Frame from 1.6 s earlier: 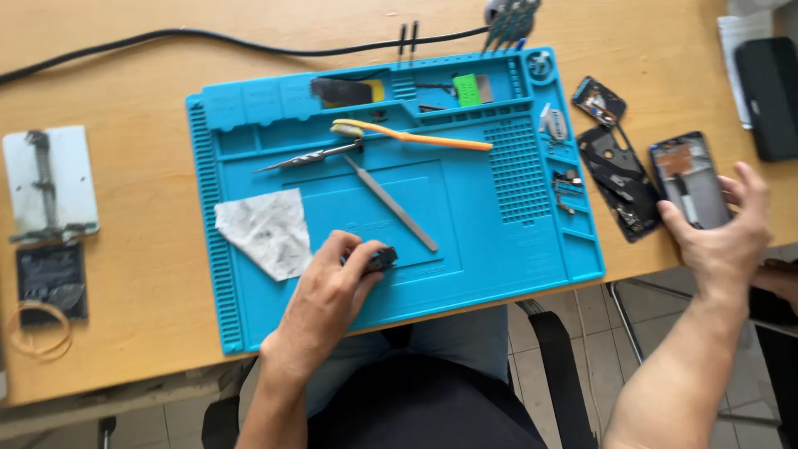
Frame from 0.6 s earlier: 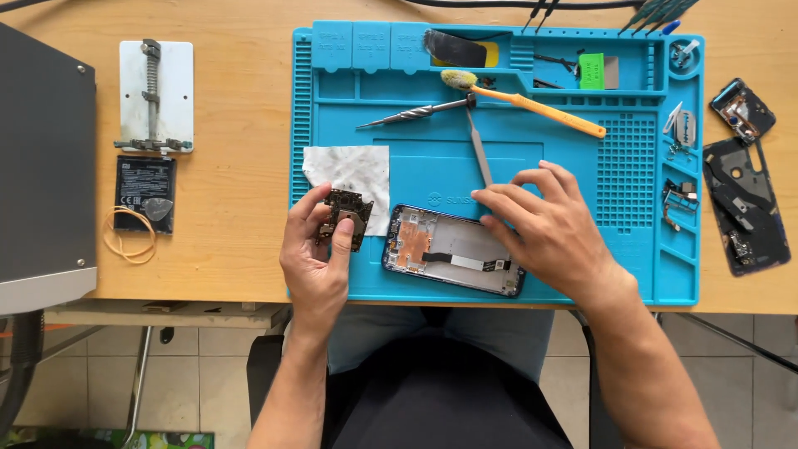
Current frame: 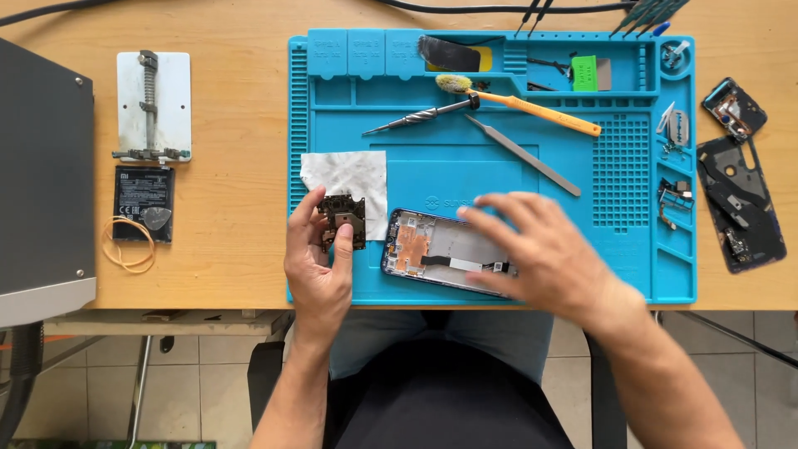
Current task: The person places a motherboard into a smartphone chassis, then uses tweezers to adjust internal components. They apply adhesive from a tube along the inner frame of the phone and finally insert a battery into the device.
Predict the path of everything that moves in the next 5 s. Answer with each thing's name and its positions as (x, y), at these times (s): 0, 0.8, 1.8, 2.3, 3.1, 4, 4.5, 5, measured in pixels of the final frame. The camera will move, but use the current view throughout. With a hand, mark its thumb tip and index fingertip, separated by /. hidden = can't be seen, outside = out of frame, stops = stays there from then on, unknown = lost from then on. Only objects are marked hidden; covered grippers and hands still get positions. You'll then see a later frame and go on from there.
smartphone chassis with screen: (454, 254) (599, 212) (594, 218) (519, 223) (488, 240) stops
phone motherboard: (340, 221) (347, 215) (361, 214) (369, 221) (401, 236) (440, 239) (437, 240) (434, 241)
left hand: (345, 227)/(324, 192) (352, 227)/(327, 188) (363, 227)/(339, 189) (385, 229)/(357, 188) (408, 271)/(394, 202) (447, 271)/(433, 203) (439, 274)/(430, 203) outside
right hand: (465, 279)/(461, 212) (643, 240)/(555, 188) (650, 245)/(565, 187) (511, 267)/(529, 206) (494, 279)/(494, 224) (506, 262)/(501, 218) (460, 254)/(459, 242) (460, 254)/(455, 240)

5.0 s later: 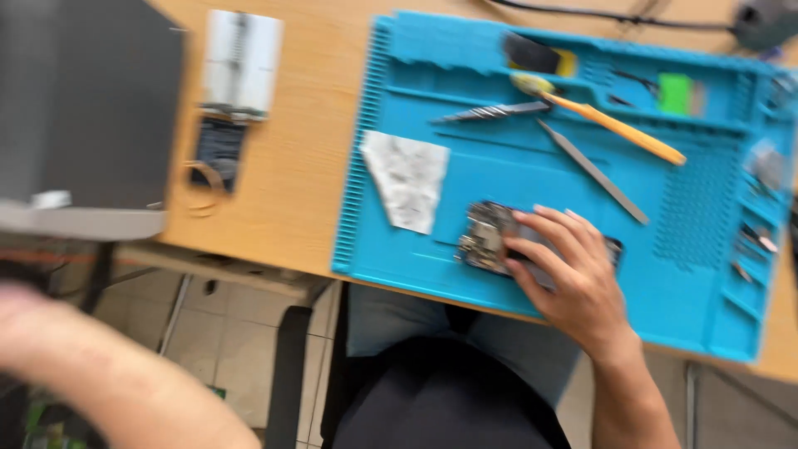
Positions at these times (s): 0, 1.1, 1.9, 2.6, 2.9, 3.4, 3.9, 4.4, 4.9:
phone motherboard: (484, 237) (484, 237) (484, 237) (491, 241) (499, 241) stops
left hand: outside outside outside (475, 271)/(491, 229) (484, 271)/(495, 231) (485, 271)/(497, 230) stops
right hand: (509, 258)/(508, 243) (521, 260)/(524, 237) (573, 252)/(566, 241) (528, 261)/(538, 257) (541, 255)/(544, 248) (525, 266)/(537, 262) (535, 263)/(546, 257) stops

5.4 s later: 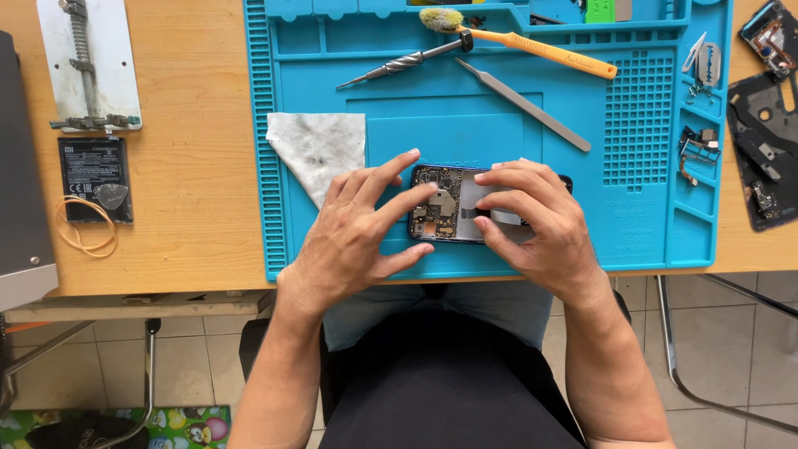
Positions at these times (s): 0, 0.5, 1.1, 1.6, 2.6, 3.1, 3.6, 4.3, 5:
phone motherboard: (438, 202) (437, 202) (437, 201) (439, 204) (447, 208) (487, 229) (543, 247) (693, 257) (643, 266)
small black camera module: (710, 135) (710, 135) (710, 135) (710, 135) (710, 135) (710, 135) (710, 135) (668, 169) (612, 215)
left hand: (430, 244)/(432, 186) (381, 204)/(418, 208) (393, 203)/(419, 202) (426, 221)/(410, 211) (445, 215)/(460, 186) (456, 242)/(467, 208) (510, 267)/(520, 239) (706, 119)/(707, 129) (620, 229)/(635, 210)
right hand: (475, 215)/(482, 206) (454, 228)/(454, 199) (450, 227)/(440, 201) (467, 215)/(465, 191) (458, 211)/(451, 201) (497, 245)/(499, 195) (557, 254)/(546, 242) (704, 270)/(693, 257) (651, 259)/(622, 264)

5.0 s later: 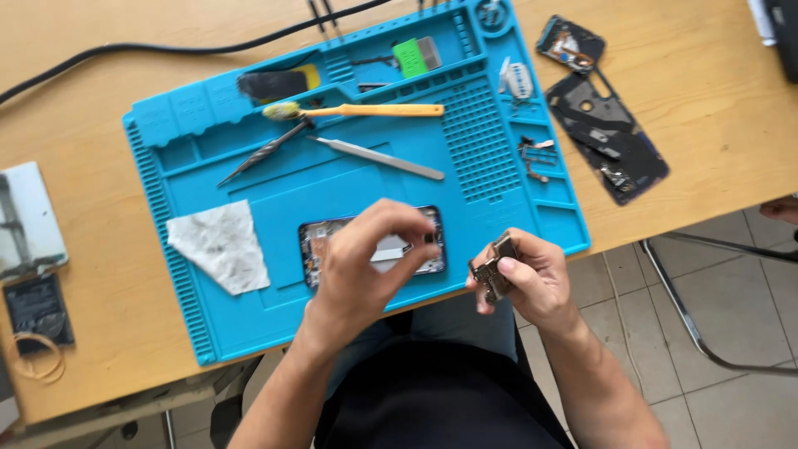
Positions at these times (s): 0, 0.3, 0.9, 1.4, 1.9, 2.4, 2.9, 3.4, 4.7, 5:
phone motherboard: (499, 268) (441, 272) (434, 301) (433, 308) (427, 300) (426, 303) (431, 308) (458, 299) (474, 333) (427, 376)
small black camera module: (431, 237) (392, 290) (354, 309) (390, 320) (380, 311) (384, 311) (388, 321) (426, 309) hidden hidden
left hand: (444, 246)/(440, 229) (392, 293)/(396, 281) (360, 315)/(349, 307) (396, 326)/(389, 312) (378, 318)/(371, 308) (385, 320)/(379, 310) (385, 322)/(382, 316) (376, 314)/(378, 305) (436, 315)/(447, 310) (387, 388)/(413, 381)
right hand: (503, 260)/(489, 269) (429, 274)/(425, 279) (432, 297)/(424, 292) (459, 291)/(438, 263) (408, 310)/(402, 297) (401, 320)/(404, 298) (404, 319)/(408, 304) (433, 304)/(439, 296) (476, 347)/(483, 342) (444, 398)/(450, 387)

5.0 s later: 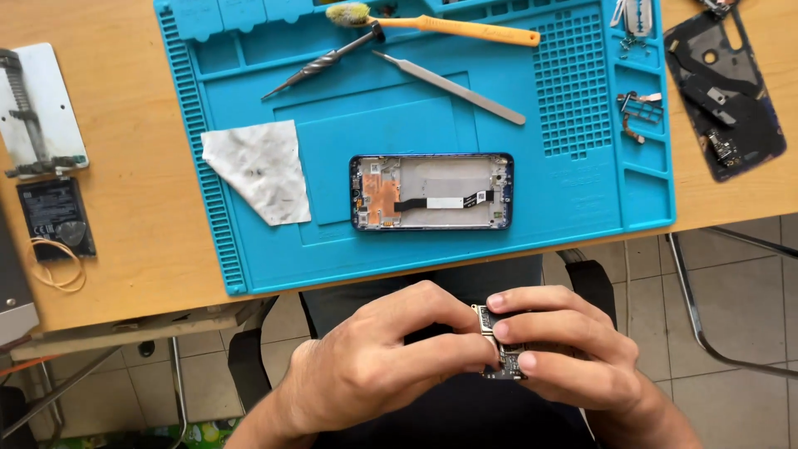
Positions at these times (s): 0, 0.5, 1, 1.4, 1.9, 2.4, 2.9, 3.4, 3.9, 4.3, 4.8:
phone motherboard: (504, 342) (500, 347) (498, 342) (499, 319) (450, 306) (355, 199) (368, 194) stops
small black camera module: hidden hidden hidden hidden hidden (353, 229) (365, 220) stops
left hand: (466, 350)/(494, 346) (473, 361)/(492, 353) (463, 346)/(491, 346) (449, 310)/(463, 298) (423, 322)/(445, 306) (360, 239)/(349, 187) (376, 232)/(368, 178) (380, 224)/(367, 179) (388, 227)/(372, 178) (392, 244)/(374, 180) (369, 238)/(361, 204)
right hand: (511, 366)/(525, 357) (502, 370)/(502, 353) (496, 358)/(500, 350) (498, 329)/(505, 323) (444, 326)/(434, 213) (446, 178)/(441, 144) (401, 207)/(407, 192) (412, 202)/(419, 191) stops

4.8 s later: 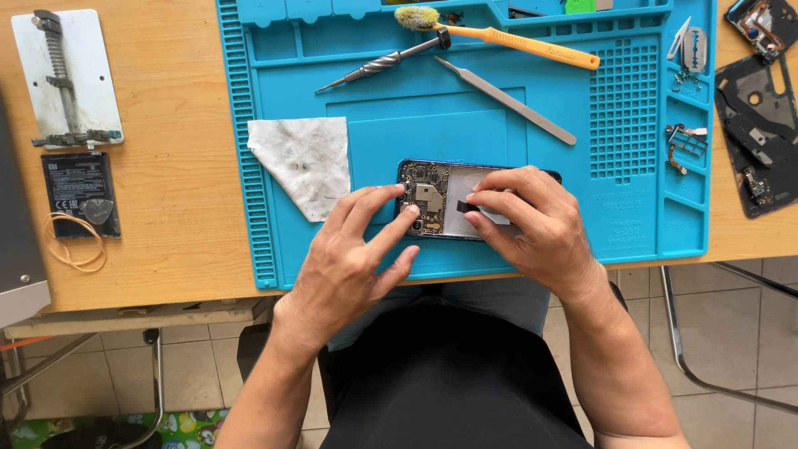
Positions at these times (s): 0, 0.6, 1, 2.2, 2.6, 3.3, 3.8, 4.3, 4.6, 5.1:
smartphone chassis with screen: (478, 202) (479, 201) (479, 201) (460, 204) (412, 156) (432, 131) (448, 137) (457, 142) (357, 124) (393, 180)
phone motherboard: (424, 198) (424, 197) (423, 198) (418, 194) (381, 113) (430, 63) (444, 77) (455, 89) (371, 60) (444, 173)
left hand: (417, 244)/(414, 209) (394, 244)/(417, 225) (393, 243)/(415, 222) (404, 241)/(379, 185) (425, 169)/(352, 81) (435, 80)/outside (447, 96)/(416, 11) (455, 107)/(424, 22) (382, 101)/outside (429, 193)/(453, 129)
right hand: (467, 211)/(472, 200) (453, 223)/(447, 218) (446, 225)/(434, 212) (466, 253)/(483, 165) (422, 213)/(479, 90) (494, 83)/(472, 17) (497, 102)/(495, 40) (496, 109)/(504, 58) (532, 33)/outside (493, 96)/(498, 83)

